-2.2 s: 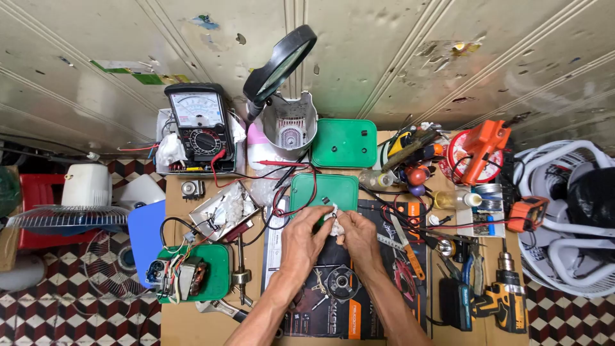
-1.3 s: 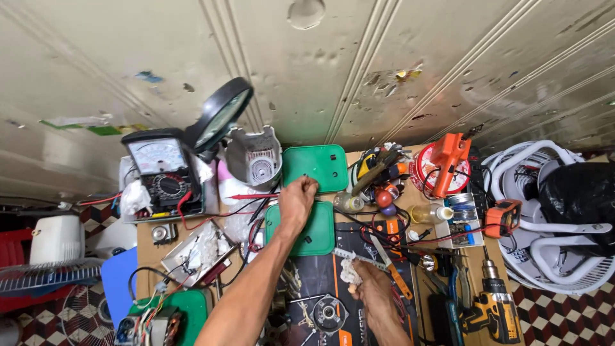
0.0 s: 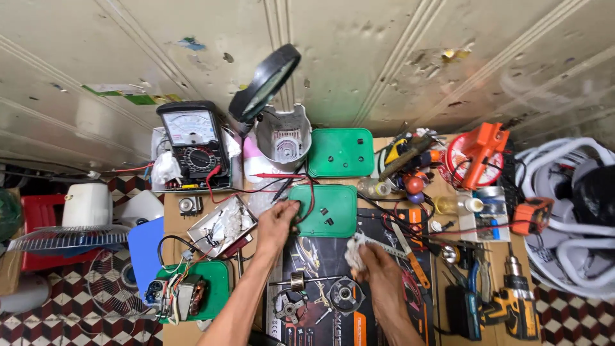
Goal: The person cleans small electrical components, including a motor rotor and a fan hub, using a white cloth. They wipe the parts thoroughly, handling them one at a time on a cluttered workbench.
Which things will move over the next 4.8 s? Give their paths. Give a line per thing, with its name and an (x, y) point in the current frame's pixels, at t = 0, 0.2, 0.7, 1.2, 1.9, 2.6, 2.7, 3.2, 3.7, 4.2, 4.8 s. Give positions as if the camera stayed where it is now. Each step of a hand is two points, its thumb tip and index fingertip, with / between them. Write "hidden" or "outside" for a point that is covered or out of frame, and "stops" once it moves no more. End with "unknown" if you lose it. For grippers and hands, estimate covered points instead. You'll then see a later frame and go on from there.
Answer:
crumpled white cloth: (356, 252) (351, 232) (337, 246) (332, 260) (343, 304) (337, 303) (339, 300) (343, 265) (308, 263) (341, 278) (364, 275)
small black washer: (296, 204) (321, 223) hidden hidden hidden hidden hidden hidden hidden (336, 157) (336, 157)
left hand: (296, 205)/(298, 206) (315, 229)/(321, 228) (335, 251)/(332, 232) (310, 270)/(321, 263) (334, 310)/(341, 301) (335, 303)/(344, 300) (334, 301)/(345, 298) (334, 272)/(342, 267) (294, 260)/(299, 257) (333, 281)/(333, 275) (328, 332)/(313, 291)
right hand: (363, 249)/(357, 246) (361, 228)/(351, 224) (345, 241)/(336, 242) (332, 251)/(330, 249) (348, 309)/(345, 303) (342, 317)/(340, 305) (343, 312)/(342, 301) (351, 267)/(348, 260) (342, 145)/(345, 145) (346, 276)/(333, 273) (366, 276)/(369, 281)

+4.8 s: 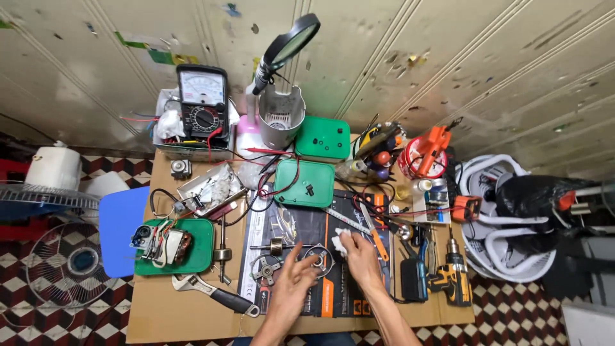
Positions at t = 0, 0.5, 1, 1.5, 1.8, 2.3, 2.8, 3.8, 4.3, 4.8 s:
crumpled white cloth: (340, 241) (359, 240) (375, 239) (392, 245) (403, 248) (403, 248) (403, 248) (356, 250) (370, 237) (372, 220)
left hand: (312, 271)/(299, 243) (304, 292)/(301, 267) (359, 208)/(347, 184) (361, 177)/(355, 158) (363, 177)/(355, 165) (366, 187)/(361, 164) (369, 257)/(361, 246) (365, 258)/(357, 241) (359, 232)/(366, 232) (362, 222)/(368, 225)
right hand: (343, 235)/(344, 244) (352, 223)/(360, 196) (385, 232)/(389, 217) (393, 232)/(388, 221) (423, 223)/(418, 217) (424, 232)/(420, 225) (405, 255)/(406, 250) (360, 252)/(355, 249) (386, 242)/(378, 236) (384, 225)/(387, 222)

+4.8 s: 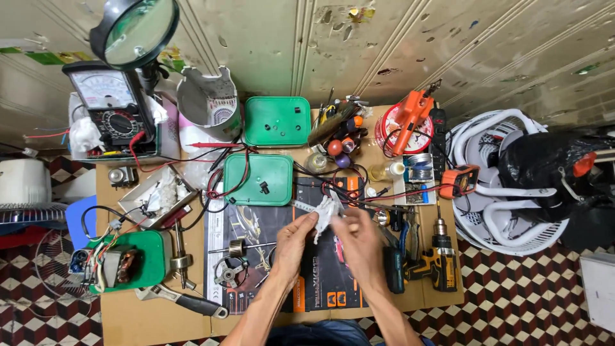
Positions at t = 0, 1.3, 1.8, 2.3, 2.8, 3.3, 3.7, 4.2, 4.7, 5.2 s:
crumpled white cloth: (326, 212) (310, 221) (229, 209) (151, 186) (152, 179) (176, 175) (166, 175) (158, 179) (155, 183) (147, 179)
left hand: (313, 216)/(323, 218) (305, 229)/(304, 194) (213, 227)/(206, 211) (138, 204)/(133, 195) (167, 194)/(162, 181) (157, 190)/(155, 186) (154, 188)/(152, 183) (150, 186)/(148, 173) (139, 185)/(145, 183) (150, 189)/(145, 176)
right hand: (335, 220)/(343, 213) (322, 211)/(321, 206) (242, 209)/(244, 203) (164, 188)/(167, 182) (156, 185)/(162, 180) (183, 178)/(188, 181) (171, 172)/(179, 171) (158, 184)/(162, 176) (168, 178)/(168, 173) (156, 184)/(153, 177)

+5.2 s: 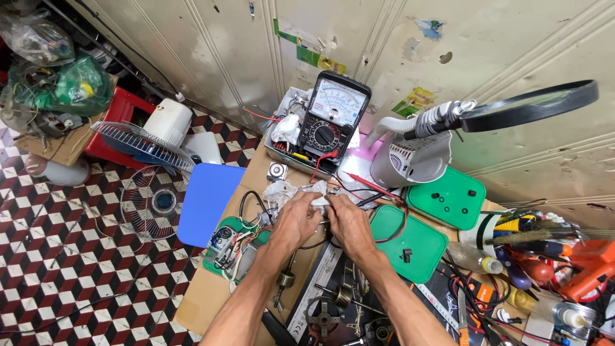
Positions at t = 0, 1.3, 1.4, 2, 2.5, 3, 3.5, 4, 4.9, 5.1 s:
left hand: (318, 209)/(318, 194) outside/(431, 330) outside outside outside outside outside outside outside outside
right hand: (328, 209)/(328, 200) outside outside outside outside outside outside outside outside outside

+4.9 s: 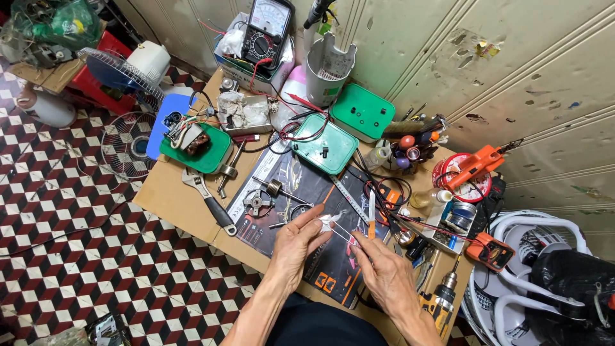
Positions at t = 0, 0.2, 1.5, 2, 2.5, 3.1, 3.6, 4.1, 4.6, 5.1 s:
small scrap of white cloth: (328, 222) (325, 223) (327, 220) (354, 201) (455, 197) hidden hidden hidden hidden (399, 173)
metal tweezers: (344, 235) (343, 234) (341, 235) (363, 216) (464, 211) hidden hidden hidden hidden (404, 180)
small clear bottle with yellow neck: (378, 156) (378, 156) (378, 156) (378, 156) (378, 156) (386, 160) (395, 151) (390, 146) (395, 147) (386, 162)
left hand: (318, 221)/(323, 207) (316, 221)/(321, 209) (314, 218)/(322, 214) (343, 197)/(348, 197) (407, 200)/(413, 210) (375, 155)/(389, 177) (396, 162)/(396, 171) (392, 158)/(391, 167) (382, 150)/(390, 165) (374, 157)/(386, 176)
right hand: (355, 251)/(356, 233) (354, 250)/(355, 232) (351, 251)/(352, 234) (368, 230)/(371, 224) (468, 218)/(470, 222) (402, 172)/(405, 180) (408, 195)/(413, 200) (403, 193)/(409, 199) (403, 191)/(407, 198) (407, 186)/(411, 194)

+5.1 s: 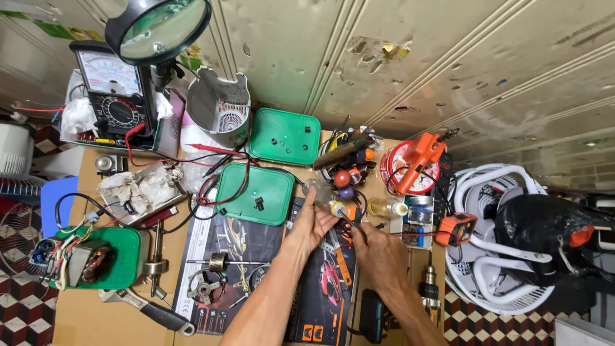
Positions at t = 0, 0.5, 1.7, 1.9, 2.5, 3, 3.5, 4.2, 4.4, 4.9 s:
small scrap of white cloth: (341, 213) (339, 203) (344, 216) (346, 218) (354, 222) (355, 221) (272, 271) (256, 298) (253, 294) (180, 344)
metal tweezers: (349, 222) (349, 219) (353, 233) (355, 237) (361, 236) (365, 240) (289, 285) (276, 311) (273, 308) outside
small clear bottle with yellow neck: (325, 197) (316, 183) (309, 183) (312, 183) (315, 178) (307, 183) stops
grey metal motor end bracket: (205, 287) (205, 287) (205, 287) (205, 287) (205, 287) (205, 287) (205, 287) (198, 293) (163, 307) outside
left hand: (311, 187)/(332, 199) (303, 172)/(321, 179) (300, 172)/(317, 176) (300, 172)/(314, 175) (303, 173)/(315, 171) (295, 196)/(326, 203) (213, 306)/(175, 300) (209, 305)/(187, 277) (179, 319)/(146, 299) outside
right hand: (354, 229)/(361, 234) (356, 232)/(360, 231) (362, 251)/(355, 253) (365, 254)/(358, 257) (367, 248)/(360, 250) (373, 255)/(367, 262) (301, 297)/(301, 308) (288, 326)/(287, 328) (288, 324)/(286, 323) outside

